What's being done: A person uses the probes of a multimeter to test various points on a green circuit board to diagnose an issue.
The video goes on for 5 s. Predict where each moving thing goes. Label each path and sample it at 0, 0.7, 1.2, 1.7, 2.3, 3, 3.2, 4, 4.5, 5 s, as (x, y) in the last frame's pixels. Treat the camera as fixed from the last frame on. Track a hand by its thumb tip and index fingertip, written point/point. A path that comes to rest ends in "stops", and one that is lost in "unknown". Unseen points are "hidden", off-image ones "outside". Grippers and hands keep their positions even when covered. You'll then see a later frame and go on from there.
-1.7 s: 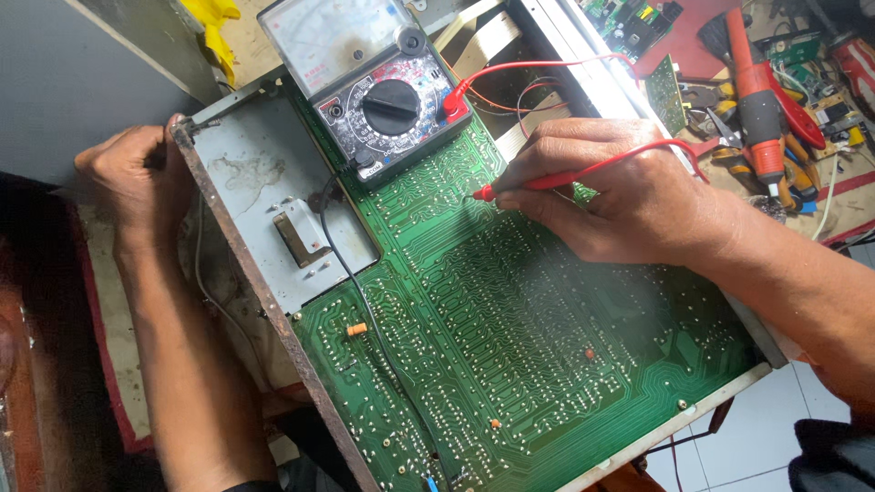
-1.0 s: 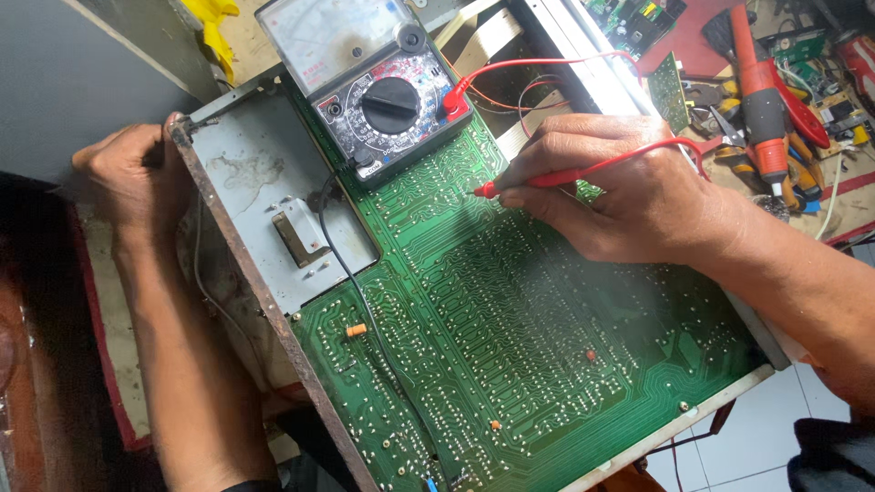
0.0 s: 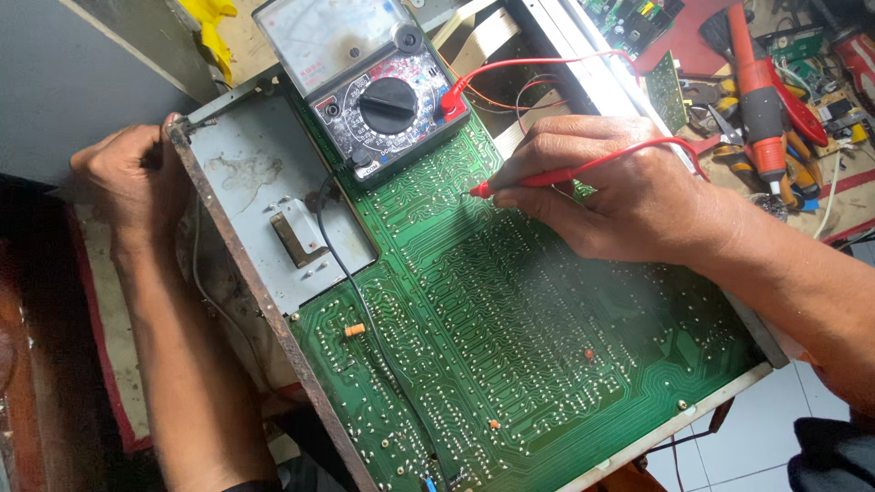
metal chassis with green circuit board: (470, 258) (471, 258) (471, 258) (473, 258) (473, 256) (474, 255) (474, 256) (476, 256) (483, 254) (494, 250)

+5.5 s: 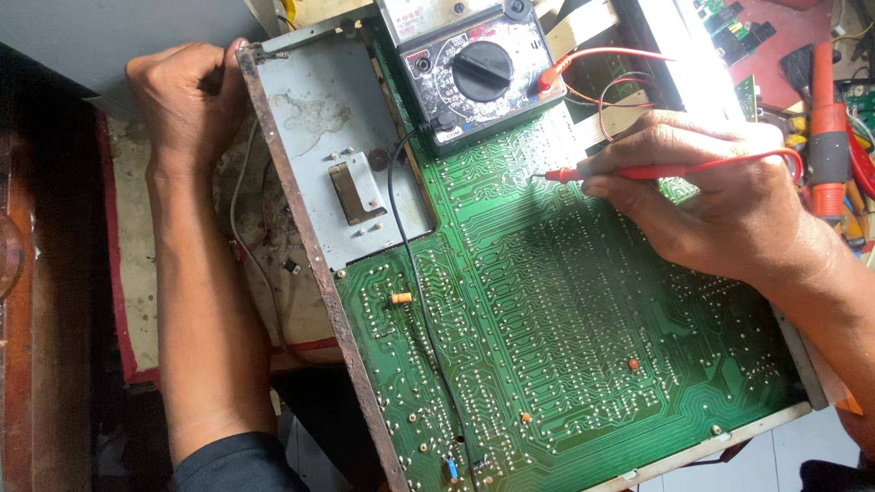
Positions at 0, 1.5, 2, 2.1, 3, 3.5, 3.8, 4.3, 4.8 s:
metal chassis with green circuit board: (530, 246) (513, 248) (511, 247) (515, 246) (532, 236) stops

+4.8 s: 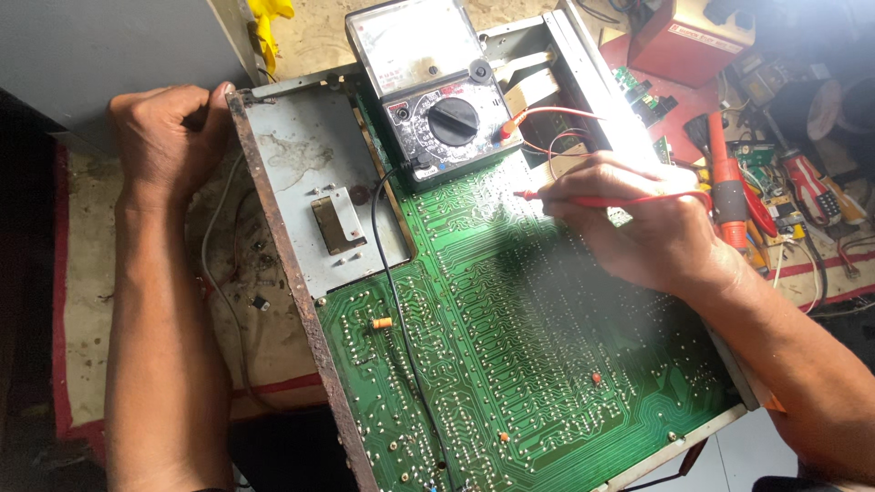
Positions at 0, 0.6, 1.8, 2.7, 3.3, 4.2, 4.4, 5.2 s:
red multimeter probe: (588, 201) (587, 209) (582, 212) (754, 225) (859, 418) (852, 378) (851, 369) (810, 358)
metal chassis with green circuit board: (494, 269) (492, 269) (492, 269) (492, 252) (482, 244) (454, 249) (453, 250) (495, 274)
left hand: (224, 85)/(180, 138) (224, 83)/(179, 136) (223, 83)/(179, 137) (231, 88)/(198, 133) (235, 87)/(206, 135) (223, 92)/(191, 137) (215, 104)/(180, 137) (208, 119)/(179, 134)
right hand: (550, 201)/(543, 196) (549, 213)/(547, 208) (547, 214)/(543, 211) (700, 214)/(681, 206) (846, 441)/(853, 407) unknown

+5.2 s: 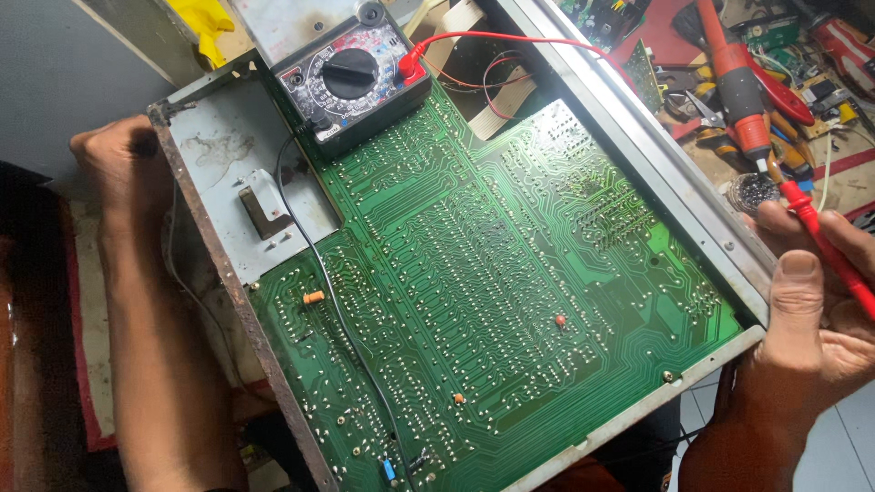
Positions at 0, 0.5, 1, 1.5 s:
right hand: (794, 253)/(823, 221) (796, 262)/(824, 234) (797, 267)/(821, 232) (801, 272)/(822, 237)

